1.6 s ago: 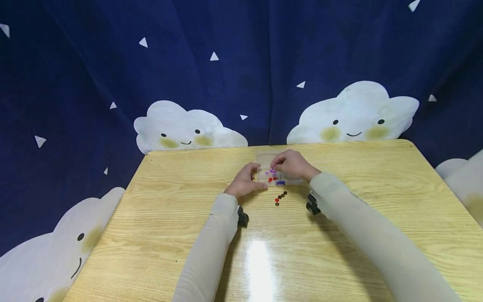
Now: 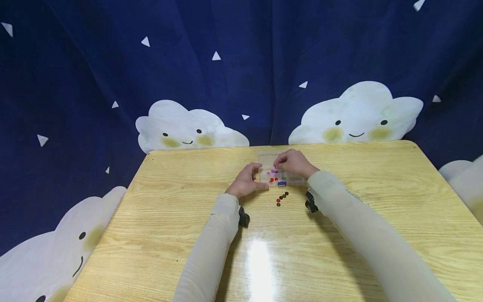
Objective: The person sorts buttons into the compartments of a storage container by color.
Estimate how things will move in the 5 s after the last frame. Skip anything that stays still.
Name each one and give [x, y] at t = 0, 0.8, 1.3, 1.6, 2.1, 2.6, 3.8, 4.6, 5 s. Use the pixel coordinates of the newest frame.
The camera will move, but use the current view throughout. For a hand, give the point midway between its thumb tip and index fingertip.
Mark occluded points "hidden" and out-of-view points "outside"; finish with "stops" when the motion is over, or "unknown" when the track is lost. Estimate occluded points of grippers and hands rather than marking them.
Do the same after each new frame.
right hand: [278, 166] [279, 166] [280, 166] [279, 168] [276, 179] [280, 193] [281, 204] stops

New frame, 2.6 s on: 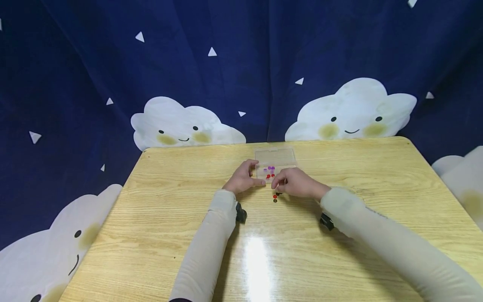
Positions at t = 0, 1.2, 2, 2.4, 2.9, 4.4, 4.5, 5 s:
dark brown button: [275, 200] [275, 201] [275, 201] [275, 201] [275, 201] [283, 196] [284, 195] [295, 187]
right hand: [277, 189] [277, 200] [279, 201] [279, 202] [279, 202] [286, 196] [287, 194] [298, 186]

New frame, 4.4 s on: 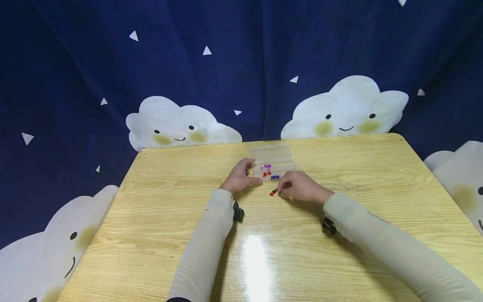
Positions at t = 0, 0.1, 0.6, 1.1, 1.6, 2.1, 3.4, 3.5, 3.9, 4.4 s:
dark brown button: [279, 194] [281, 193] [291, 185] [291, 172] [288, 169] [287, 169] [284, 170] stops
right hand: [282, 193] [284, 192] [294, 183] [295, 171] [291, 168] [291, 167] [286, 169] stops

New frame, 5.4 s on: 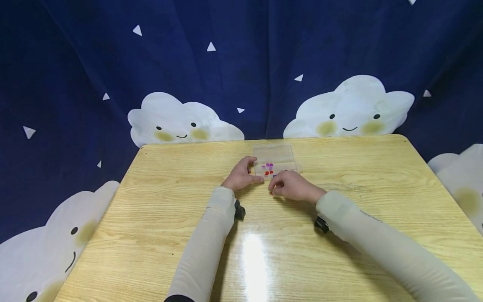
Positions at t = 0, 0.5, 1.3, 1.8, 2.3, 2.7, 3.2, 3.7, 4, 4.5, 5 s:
small red button: [273, 194] [273, 193] [273, 193] [273, 195] [274, 194] [274, 195] [274, 196] [275, 187] [280, 176] [281, 170] [279, 169]
right hand: [274, 193] [275, 194] [274, 195] [276, 194] [277, 196] [277, 196] [276, 196] [279, 187] [284, 176] [284, 169] [282, 168]

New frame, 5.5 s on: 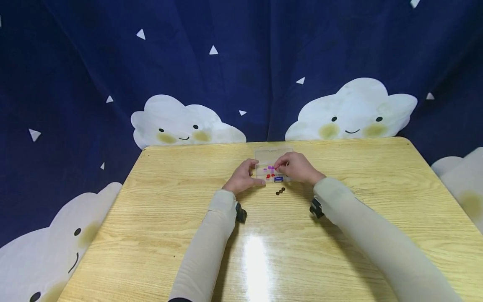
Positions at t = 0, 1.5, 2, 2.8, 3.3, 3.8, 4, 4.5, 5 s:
small red button: [276, 168] [270, 172] stops
right hand: [279, 168] [273, 171] [273, 171] [283, 182] [287, 188] stops

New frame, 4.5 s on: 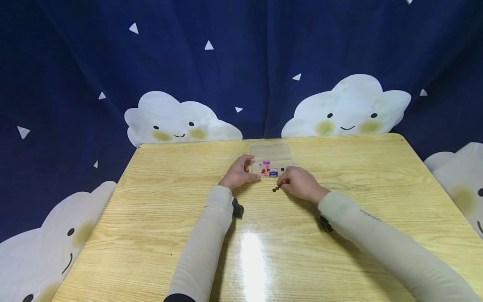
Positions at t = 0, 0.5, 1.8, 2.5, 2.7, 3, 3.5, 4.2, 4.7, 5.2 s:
dark brown button: [280, 185] [281, 186] [287, 171] [287, 165] [287, 163] [286, 163] [284, 166] [284, 168] [286, 170] hidden
right hand: [282, 186] [283, 187] [290, 171] [291, 165] [290, 163] [290, 163] [288, 165] [288, 167] [288, 166] [282, 179]

